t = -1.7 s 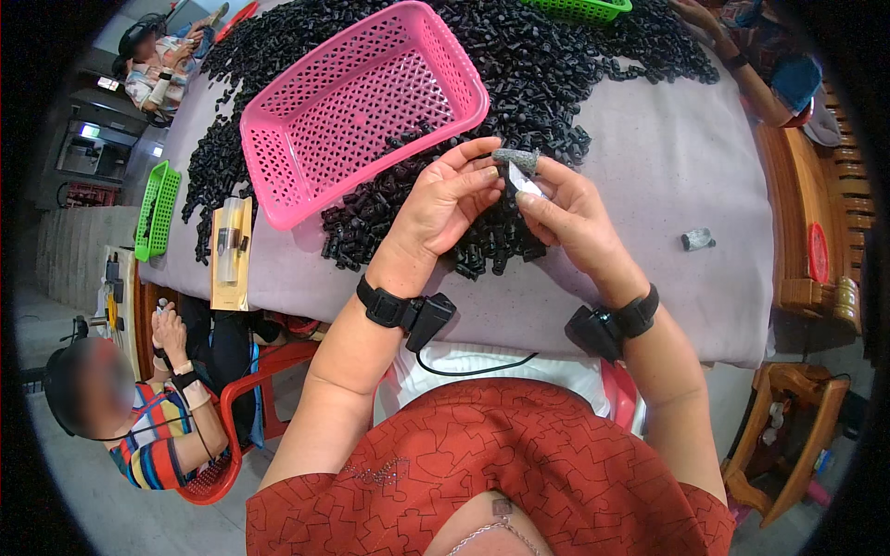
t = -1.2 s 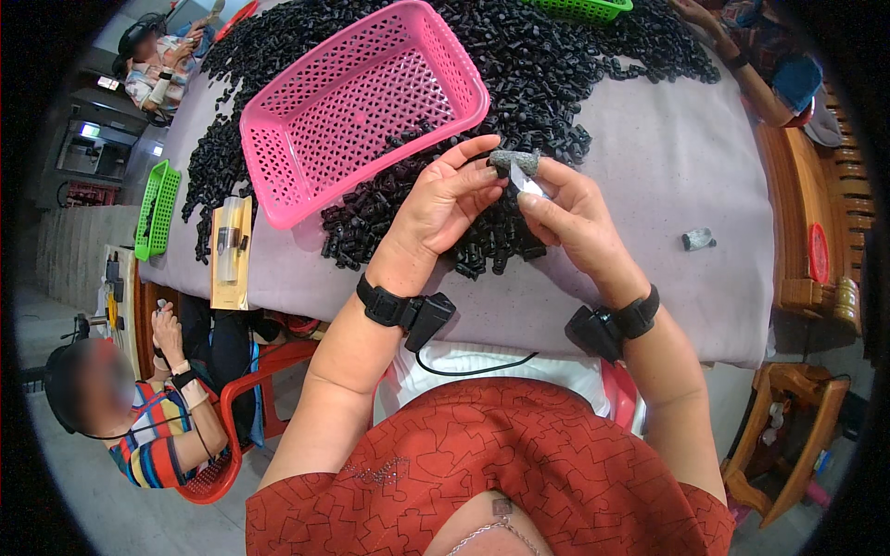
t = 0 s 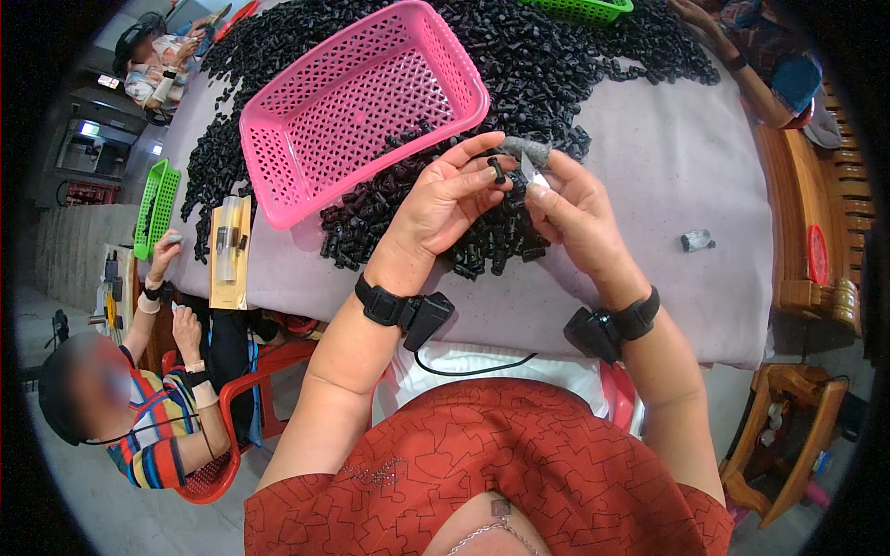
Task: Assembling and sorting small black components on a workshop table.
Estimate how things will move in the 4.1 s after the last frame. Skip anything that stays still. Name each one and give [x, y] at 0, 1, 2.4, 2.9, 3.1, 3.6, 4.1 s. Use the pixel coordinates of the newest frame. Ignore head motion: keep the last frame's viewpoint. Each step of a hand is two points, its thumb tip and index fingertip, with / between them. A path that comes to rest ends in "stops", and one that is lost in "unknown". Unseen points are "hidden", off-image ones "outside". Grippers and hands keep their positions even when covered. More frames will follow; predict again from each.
small trimming knife: [534, 177] [513, 202] [513, 198] [512, 203] [512, 203] [513, 203] [520, 196]
left hand: [488, 167]/[499, 138] [493, 177]/[509, 146] [487, 175]/[513, 151] stops
right hand: [528, 186]/[512, 159] [516, 207]/[496, 163] [516, 204]/[494, 169] [515, 212]/[494, 170] [515, 210]/[493, 171] [519, 209]/[493, 167] [522, 198]/[497, 163]

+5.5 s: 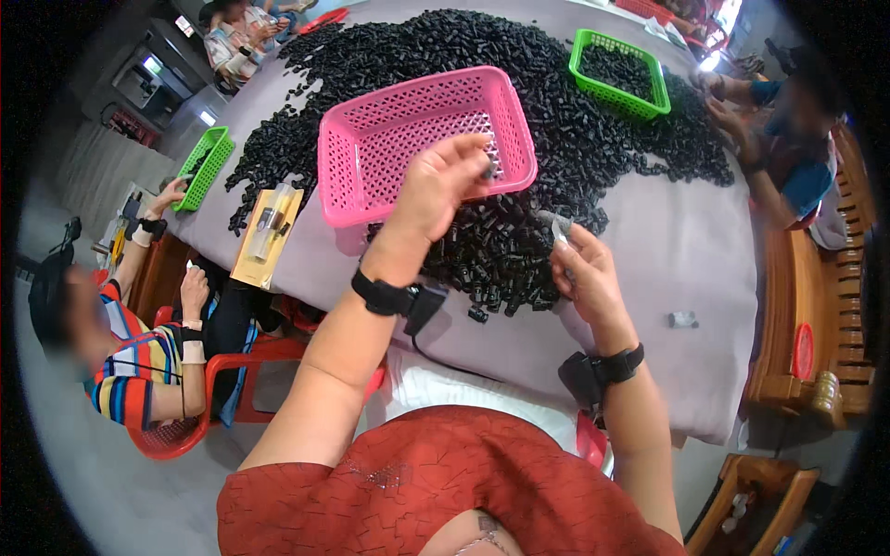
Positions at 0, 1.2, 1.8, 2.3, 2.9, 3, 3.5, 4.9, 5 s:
small trimming knife: [560, 236] [560, 310] [533, 321] [531, 318] [516, 302] [516, 296] [530, 318] [552, 314] [548, 320]
small black component: [488, 168] [468, 170] [468, 170] [468, 170] [468, 170] [468, 170] [468, 170] hidden hidden
small black component: [478, 314] [481, 303] [485, 298] [479, 298] [477, 285] [480, 280] [481, 289] [481, 287] [488, 303]
left hand: [485, 166]/[492, 149] [488, 309]/[492, 292] [488, 300]/[491, 289] [484, 301]/[491, 281] [473, 287]/[477, 275] [470, 283]/[475, 271] [483, 288]/[479, 276] [483, 285]/[490, 278] [487, 296]/[496, 287]
right hand: [556, 239]/[546, 225] [553, 321]/[548, 310] [527, 330]/[530, 325] [524, 325]/[527, 310] [515, 315]/[520, 297] [509, 311]/[513, 293] [520, 334]/[524, 312] [542, 322]/[545, 309] [537, 326]/[540, 307]

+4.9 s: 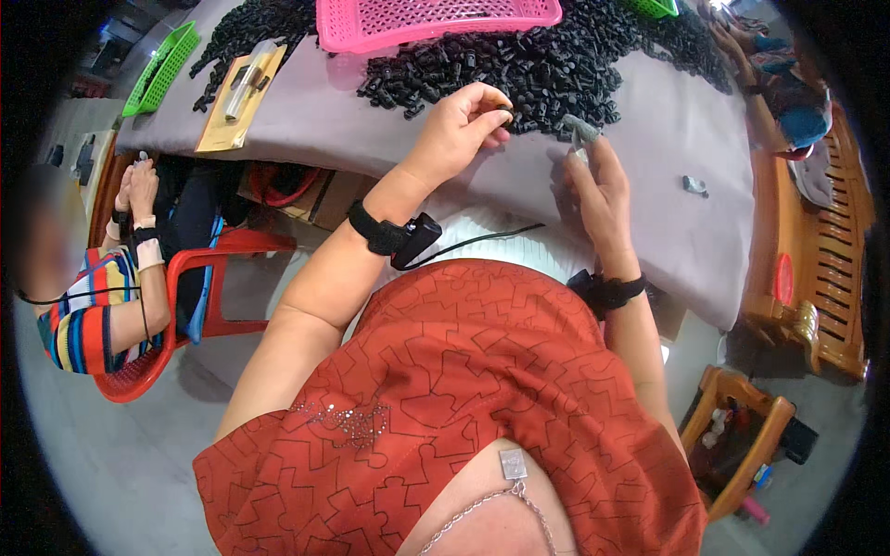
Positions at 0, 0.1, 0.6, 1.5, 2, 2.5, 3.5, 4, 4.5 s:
small trimming knife: [578, 152] [576, 156] [550, 173] [553, 167] [549, 172] [543, 178] [548, 181] [547, 185] [553, 181]
small black component: [506, 113] [516, 126] [503, 145] [505, 144] [500, 144] [511, 149] [511, 156] [510, 160] [515, 166]
left hand: [504, 116]/[511, 110] [511, 123]/[520, 117] [498, 134]/[510, 122] [508, 134]/[524, 126] [498, 131]/[513, 126] [514, 137]/[523, 124] [521, 143]/[534, 129] stops
right hand: [569, 158]/[569, 148] [565, 160]/[566, 143] [548, 184]/[538, 132] [550, 181]/[533, 153] [546, 182]/[538, 140] [544, 191]/[530, 143] [552, 194]/[529, 161] stops

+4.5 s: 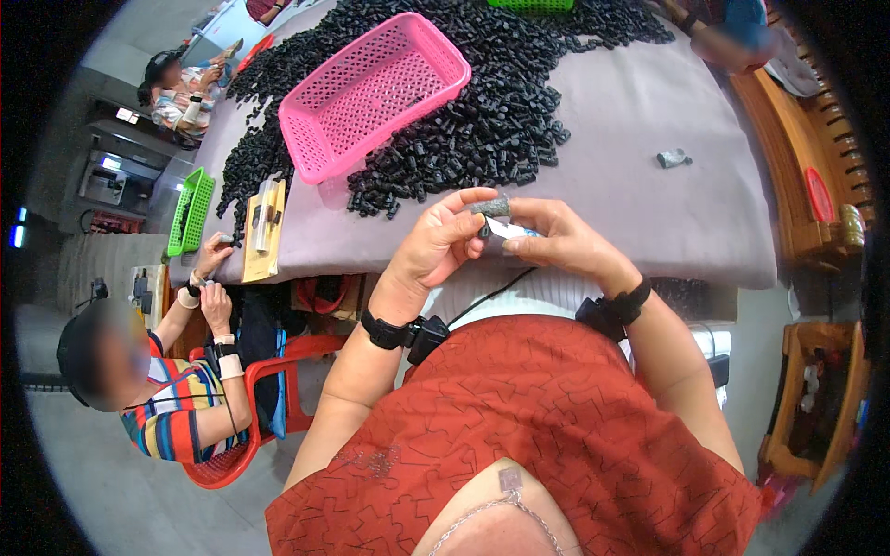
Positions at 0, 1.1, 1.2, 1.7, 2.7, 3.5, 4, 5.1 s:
small trimming knife: [509, 231] [528, 199] [526, 198] [526, 199] [512, 225] [519, 214] [514, 225] [544, 180]
small black component: [485, 227] [387, 102] [387, 102] hidden hidden hidden hidden hidden
small black component: hidden [469, 190] [476, 187] [471, 193] [505, 206] [509, 214] [505, 210] [384, 112]
left hand: [476, 213]/[490, 192] [475, 197]/[468, 184] [478, 196]/[471, 180] [468, 201]/[466, 187] [482, 200]/[493, 201] [489, 201]/[498, 205] [483, 200]/[494, 203] [465, 163]/[467, 153]
right hand: [506, 243]/[486, 224] [525, 209]/[519, 202] [524, 209]/[519, 204] [523, 210]/[518, 205] [513, 238]/[495, 205] [517, 224]/[497, 208] [515, 239]/[491, 206] [540, 189]/[528, 174]

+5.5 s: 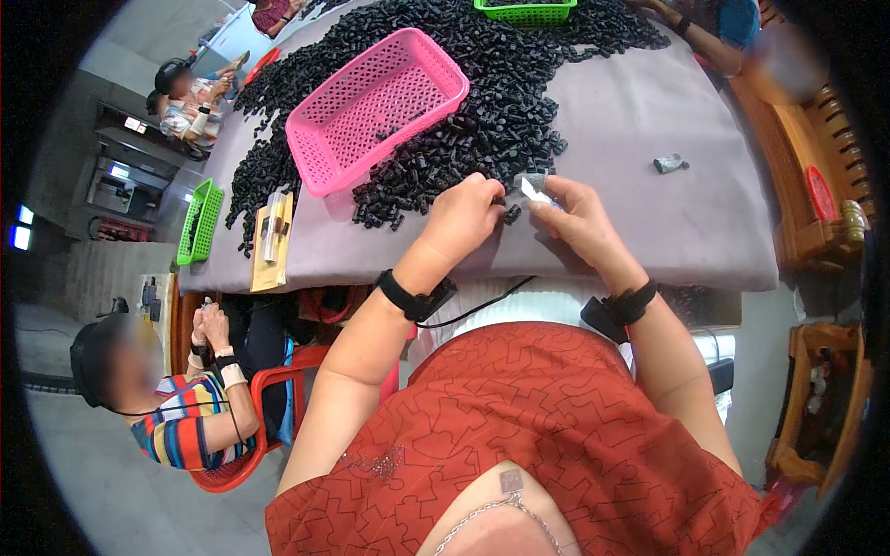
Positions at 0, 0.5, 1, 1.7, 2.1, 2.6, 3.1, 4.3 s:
small trimming knife: [537, 195] [523, 213] [517, 222] [521, 220] [520, 224] [523, 219] [521, 224] [543, 187]
left hand: [500, 205]/[496, 196] [483, 191]/[487, 189] [493, 197]/[502, 193] [493, 201]/[506, 190] [492, 201]/[505, 189] [496, 200]/[507, 190] [492, 199]/[510, 188] [518, 215]/[509, 204]
right hand: [534, 204]/[524, 190] [523, 223]/[510, 183] [519, 228]/[498, 202] [521, 228]/[499, 203] [522, 232]/[499, 202] [523, 228]/[505, 207] [523, 231]/[503, 210] [542, 194]/[532, 187]

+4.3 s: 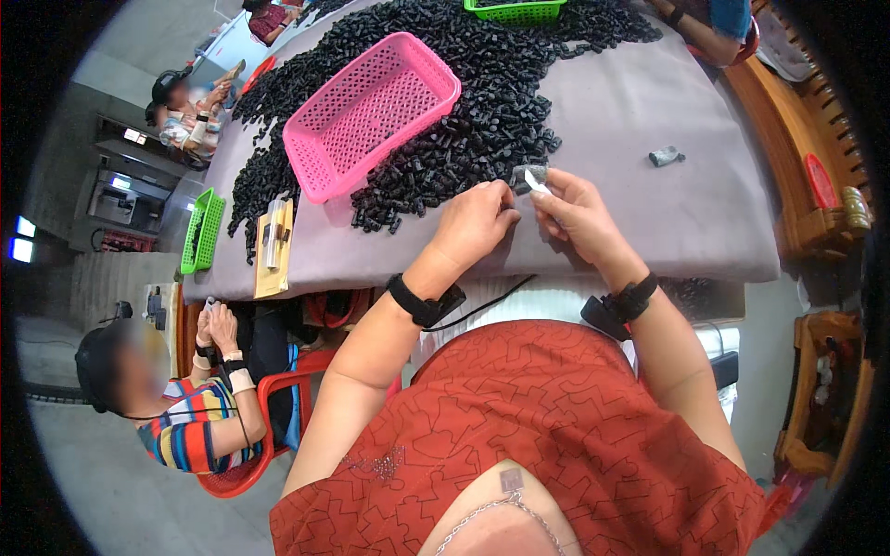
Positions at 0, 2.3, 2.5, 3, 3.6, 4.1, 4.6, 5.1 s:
small trimming knife: [537, 186] [514, 224] [515, 219] [525, 202] [529, 200] [518, 214] [513, 225] [512, 224]
small black component: [509, 206] [495, 209] [495, 211] [488, 204] [480, 201] [487, 201] [494, 210] [493, 212]
left hand: [514, 214]/[505, 204] [482, 203]/[496, 189] [483, 203]/[497, 190] [480, 201]/[495, 186] [468, 194]/[481, 185] [475, 197]/[489, 182] [486, 201]/[503, 182] [484, 201]/[503, 182]
right hand: [536, 192]/[526, 186] [513, 231]/[492, 202] [516, 231]/[494, 202] [521, 209]/[508, 198] [523, 207]/[519, 203] [517, 220]/[502, 197] [513, 232]/[493, 201] [513, 226]/[496, 210]

